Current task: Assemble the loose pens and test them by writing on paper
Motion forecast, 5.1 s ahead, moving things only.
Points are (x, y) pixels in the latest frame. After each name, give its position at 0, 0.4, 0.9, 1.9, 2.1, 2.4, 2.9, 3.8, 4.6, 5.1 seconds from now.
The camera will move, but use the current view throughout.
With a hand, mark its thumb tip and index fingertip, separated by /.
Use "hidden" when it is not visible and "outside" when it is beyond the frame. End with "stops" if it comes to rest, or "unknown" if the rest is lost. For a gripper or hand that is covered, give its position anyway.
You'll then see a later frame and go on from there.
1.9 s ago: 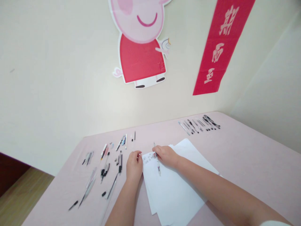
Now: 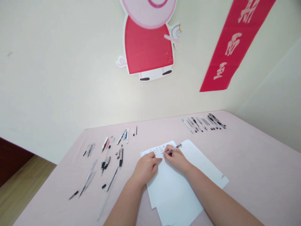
clear pen with dark markings: (173, 149) (173, 149) (173, 149) (173, 149) (173, 149) (177, 147) (176, 153) (170, 160) (158, 149) (159, 147)
left hand: (155, 164)/(163, 161) (155, 164)/(163, 162) (155, 164)/(163, 161) (155, 164)/(164, 161) (155, 164)/(163, 160) (154, 164)/(163, 161) (157, 159)/(164, 154) (172, 174)/(173, 166) (161, 162)/(163, 153) (163, 163)/(164, 149)
right hand: (165, 153)/(165, 155) (165, 153)/(165, 155) (165, 153)/(166, 156) (166, 153)/(166, 156) (166, 153)/(166, 156) (166, 150)/(167, 153) (166, 149)/(163, 147) (169, 153)/(160, 146) (161, 154)/(161, 154) (162, 155)/(162, 156)

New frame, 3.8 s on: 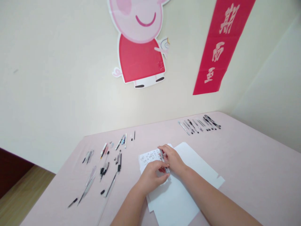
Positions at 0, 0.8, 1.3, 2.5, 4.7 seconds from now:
clear pen with dark markings: (164, 161) (153, 152) (154, 150) (180, 127) (177, 125)
left hand: (168, 176)/(169, 168) (158, 165)/(159, 156) (159, 166)/(160, 152) (152, 160)/(155, 155) (135, 150)/(136, 151)
right hand: (165, 156)/(157, 149) (158, 157)/(158, 157) (159, 158)/(159, 159) (185, 133)/(184, 132) (139, 147)/(141, 150)

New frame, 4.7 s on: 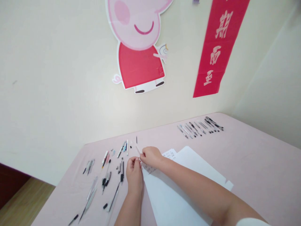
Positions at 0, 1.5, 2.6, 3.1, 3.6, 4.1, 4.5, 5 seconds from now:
clear pen barrel: (138, 151) (131, 161) (136, 158) (140, 159) (145, 160) (144, 160) (133, 159) (130, 160)
thin black ink refill: (137, 139) (141, 143) (155, 158) (154, 156) (145, 160) (142, 161) (132, 160) (128, 161)
left hand: (138, 158)/(139, 159) (130, 158)/(132, 159) (135, 156)/(136, 156) (144, 157)/(144, 156) (148, 160)/(148, 157) (147, 160)/(147, 158) (136, 157)/(136, 156) (132, 159)/(132, 158)
right hand: (142, 154)/(144, 157) (145, 150)/(145, 149) (171, 162)/(170, 164) (168, 155)/(166, 155) (160, 159)/(161, 159) (159, 161)/(161, 161) (148, 150)/(147, 148) (130, 149)/(128, 145)

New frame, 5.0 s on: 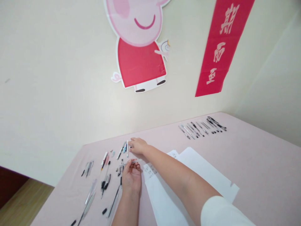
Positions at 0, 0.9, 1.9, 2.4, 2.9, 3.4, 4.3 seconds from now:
clear pen barrel: (130, 163) (139, 160) (144, 160) stops
thin black ink refill: (128, 163) (135, 161) (140, 160) stops
small black pen end piece: (131, 147) (155, 155) (158, 159) (157, 159) (157, 159) (157, 160) (159, 161)
left hand: (132, 160)/(132, 160) (140, 158)/(140, 156) (146, 159)/(145, 158) (147, 159)/(145, 157) (147, 160)/(146, 158) (147, 160)/(146, 158) (148, 161)/(148, 158)
right hand: (130, 150)/(129, 146) (155, 156)/(152, 155) (157, 159)/(158, 157) (156, 160)/(157, 158) (156, 159)/(157, 157) (156, 160)/(157, 159) (158, 156)/(160, 164)

